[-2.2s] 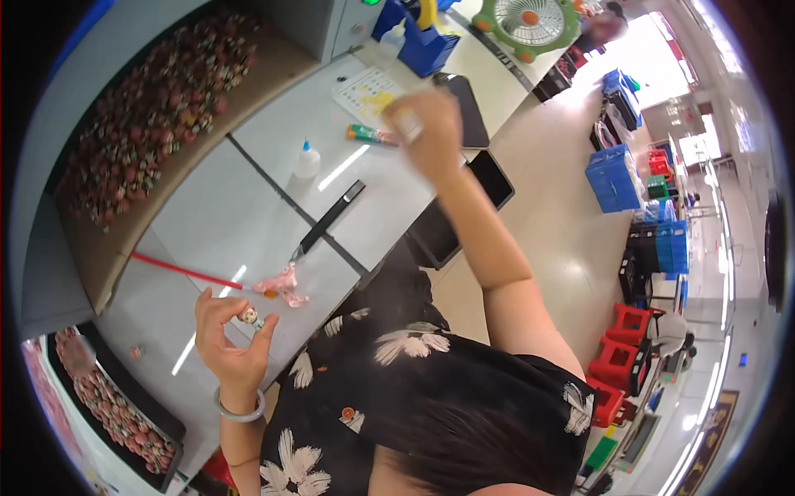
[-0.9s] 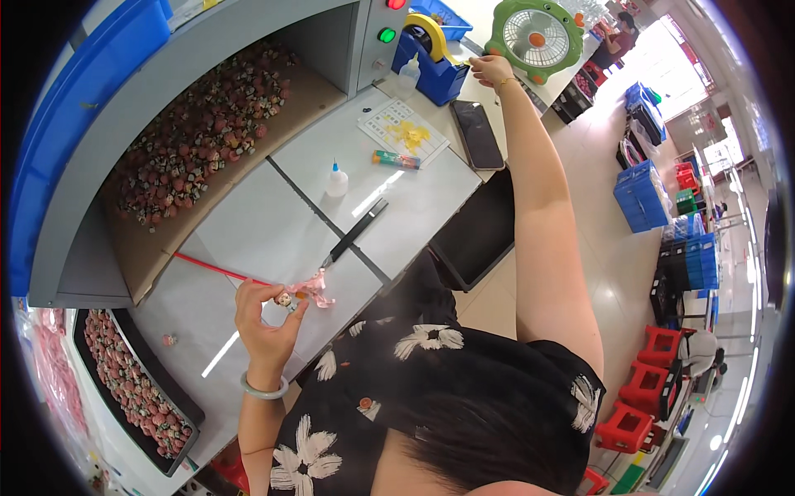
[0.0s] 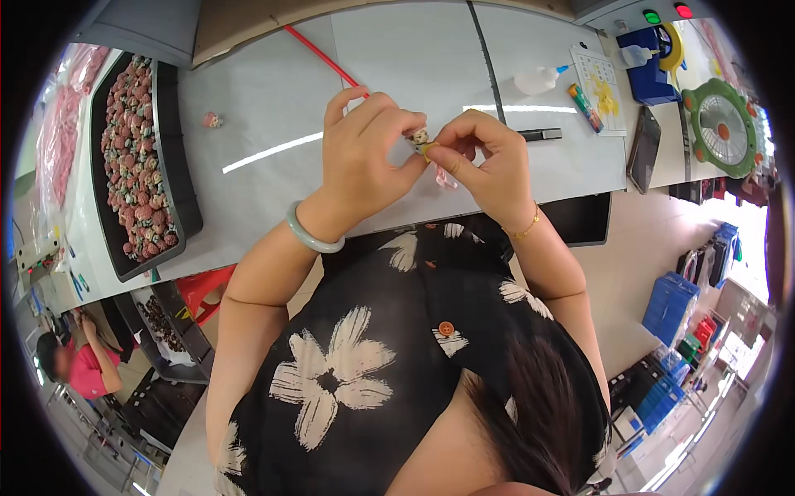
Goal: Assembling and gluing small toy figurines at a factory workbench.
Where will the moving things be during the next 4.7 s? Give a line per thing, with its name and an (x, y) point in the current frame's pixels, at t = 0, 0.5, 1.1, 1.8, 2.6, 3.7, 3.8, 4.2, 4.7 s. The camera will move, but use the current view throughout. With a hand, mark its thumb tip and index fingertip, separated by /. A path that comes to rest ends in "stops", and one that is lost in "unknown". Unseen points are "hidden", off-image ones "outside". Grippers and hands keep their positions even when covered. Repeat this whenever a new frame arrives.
small pink-haired figurine: (419, 138) (435, 167) (419, 172) (709, 65) hidden hidden hidden hidden hidden
green desk fan: (720, 129) (720, 129) (720, 129) (720, 129) (720, 129) (728, 153) (728, 150) (733, 146) (729, 139)
blue tray of figurines: (704, 64) (704, 64) (704, 64) (704, 64) (704, 64) (704, 64) (704, 64) (698, 80) (692, 76)
small piece of yellow tape: (425, 151) (437, 180) hidden hidden hidden hidden hidden hidden hidden
left hand: (420, 144)/(420, 128) (445, 186)/(434, 156) (444, 235)/(418, 177) (485, 177)/(472, 140) (513, 169)/(509, 142) (495, 193)/(493, 172) (504, 189)/(499, 171) (490, 165)/(486, 151) (451, 175)/(453, 157)
right hand: (432, 149)/(442, 143) (434, 187)/(443, 152) (428, 203)/(418, 189) (716, 74)/(708, 71) (700, 92)/(697, 99) (697, 137)/(704, 132) (697, 132)/(703, 127) (694, 102)/(705, 107) (716, 135)/(719, 140)

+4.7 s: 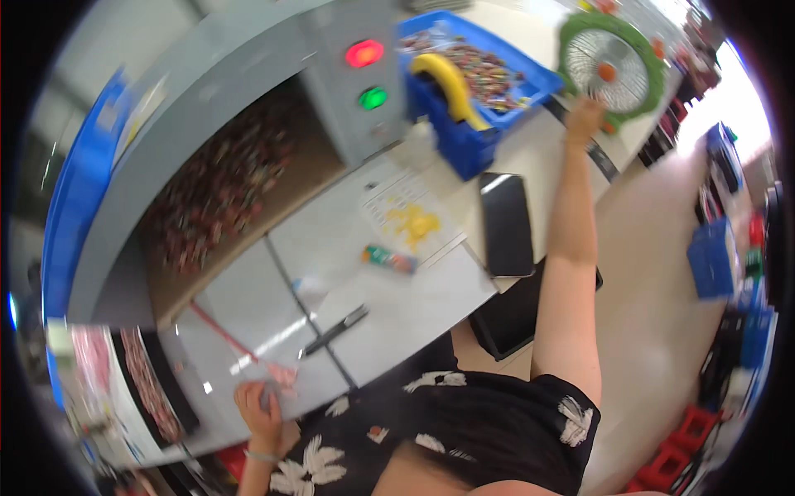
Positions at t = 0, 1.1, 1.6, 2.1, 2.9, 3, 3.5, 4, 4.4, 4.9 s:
small pink-haired figurine: hidden hidden hidden hidden hidden (167, 204) (202, 350) (217, 345) (208, 373) (205, 379)

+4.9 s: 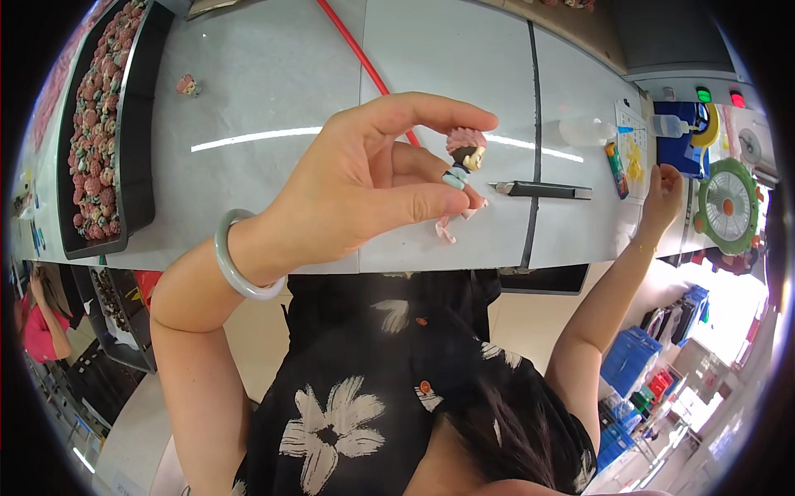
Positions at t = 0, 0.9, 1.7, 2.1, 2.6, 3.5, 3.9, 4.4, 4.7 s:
small pink-haired figurine: (465, 155) (451, 145) (432, 113) (427, 117) (427, 117) (442, 94) (445, 98) (448, 94) (449, 87)
black craft knife: (544, 190) (548, 149) (478, 89) (463, 93) (463, 95) (491, 76) (489, 92) (489, 93) (507, 81)
left hand: (466, 209)/(481, 120) (443, 204)/(471, 117) (435, 157)/(438, 80) (427, 157)/(439, 88) (426, 159)/(435, 87) (436, 110)/(434, 70) (424, 92)/(441, 82) (427, 87)/(447, 78) (428, 88)/(443, 68)
right hand: (650, 167)/(656, 165) (548, 160)/(546, 137) (436, 135)/(482, 117) (432, 133)/(477, 119) (431, 131)/(475, 121) (449, 118)/(501, 110) (448, 129)/(496, 119) (449, 129)/(493, 121) (456, 124)/(506, 117)

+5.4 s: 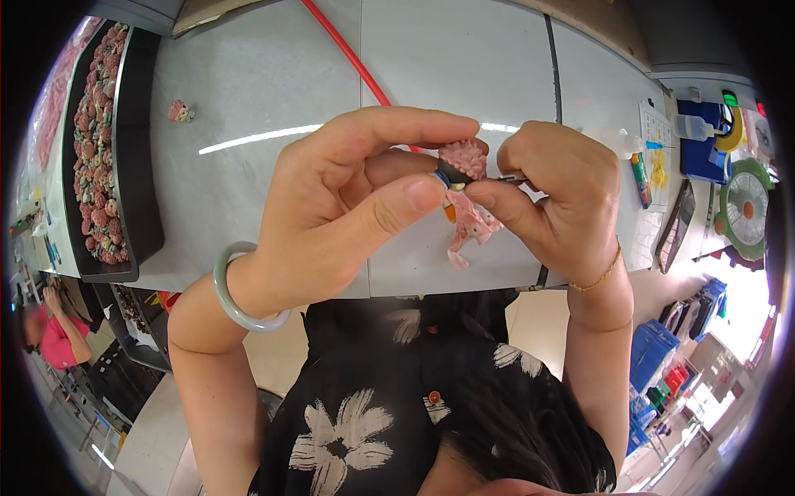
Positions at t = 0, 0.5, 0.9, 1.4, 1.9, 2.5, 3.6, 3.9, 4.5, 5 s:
small pink-haired figurine: (461, 165) (445, 148) (449, 165) (452, 168) (449, 164) (443, 162) (435, 215) (437, 205) (426, 160) (432, 168)
black craft knife: (518, 180) (535, 153) (512, 172) (511, 180) (510, 168) (528, 135) (489, 135) stops
glue bottle with blue nozzle: (616, 141) (616, 141) (616, 141) (616, 141) (616, 141) (616, 141) (616, 141) (646, 207) (551, 179) (538, 180)
left hand: (434, 186)/(458, 125) (437, 179)/(453, 101) (451, 222)/(455, 121) (458, 231)/(464, 128) (458, 214)/(456, 123) (452, 220)/(443, 116) (442, 262)/(462, 163) (441, 240)/(463, 163) (423, 192)/(434, 124) (425, 195)/(438, 131)
right hand: (458, 195)/(519, 176) (484, 171)/(525, 160) (460, 181)/(518, 167) (460, 190)/(514, 178) (455, 189)/(513, 165) (471, 161)/(512, 133) (638, 184)/(659, 147) (603, 167)/(601, 131) (548, 158)/(548, 125) (559, 169)/(545, 133)

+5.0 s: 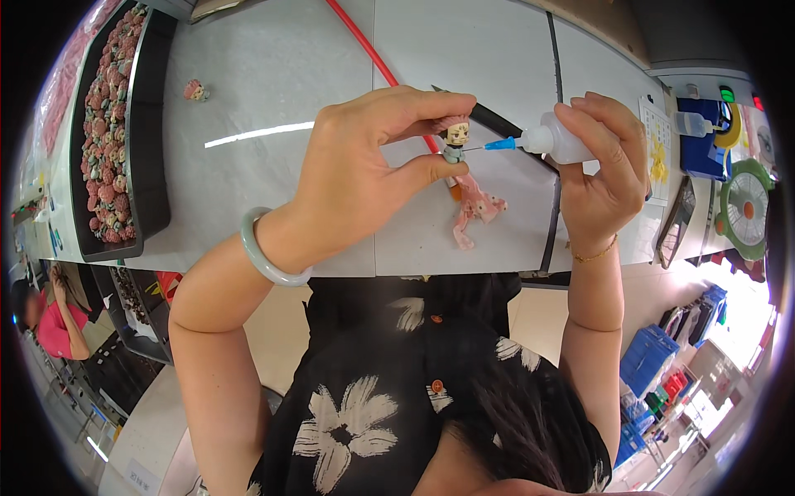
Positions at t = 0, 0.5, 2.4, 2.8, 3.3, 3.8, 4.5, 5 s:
small pink-haired figurine: (456, 138) (452, 141) (478, 135) (478, 160) (484, 179) (485, 169) (471, 162) (454, 133)
glue bottle with blue nozzle: (559, 139) (552, 137) (608, 96) stops
left hand: (448, 164)/(462, 103) (446, 168)/(459, 109) (505, 183)/(511, 106) (484, 198)/(505, 119) (460, 194)/(487, 143) (481, 198)/(497, 141) (465, 192)/(479, 136) (470, 185)/(477, 95)
right hand: (570, 147)/(559, 109) (563, 141)/(551, 111) (587, 96)/(602, 74) (472, 267)/(563, 61) (437, 271)/(462, 86) (441, 255)/(461, 84) (420, 245)/(441, 81) (635, 160)/(680, 85)

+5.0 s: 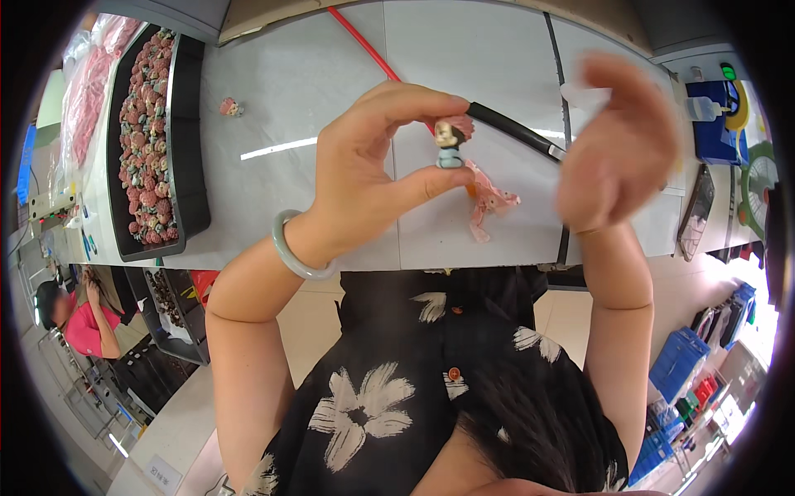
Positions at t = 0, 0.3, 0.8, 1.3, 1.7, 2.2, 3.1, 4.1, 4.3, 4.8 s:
small pink-haired figurine: (451, 139) (441, 136) (445, 145) (445, 141) (445, 145) (446, 147) (437, 124) (449, 139) (453, 147) (455, 135)
glue bottle with blue nozzle: (579, 95) (579, 95) (549, 112) (550, 123) (547, 125) (547, 128) (597, 76) stops
left hand: (469, 180)/(465, 108) (461, 177)/(438, 103) (452, 176)/(460, 118) (449, 167)/(454, 115) (448, 168)/(453, 117) (447, 166)/(454, 119) (454, 151)/(451, 94) (474, 179)/(469, 110) (474, 180)/(474, 111) (472, 175)/(472, 91)
right hand: (601, 146)/(631, 73) (622, 112)/(623, 59) (523, 126)/(527, 91) (549, 115)/(549, 91) (552, 119)/(546, 93) (565, 132)/(543, 98) (576, 87)/(588, 61) (578, 79)/(583, 66) stops

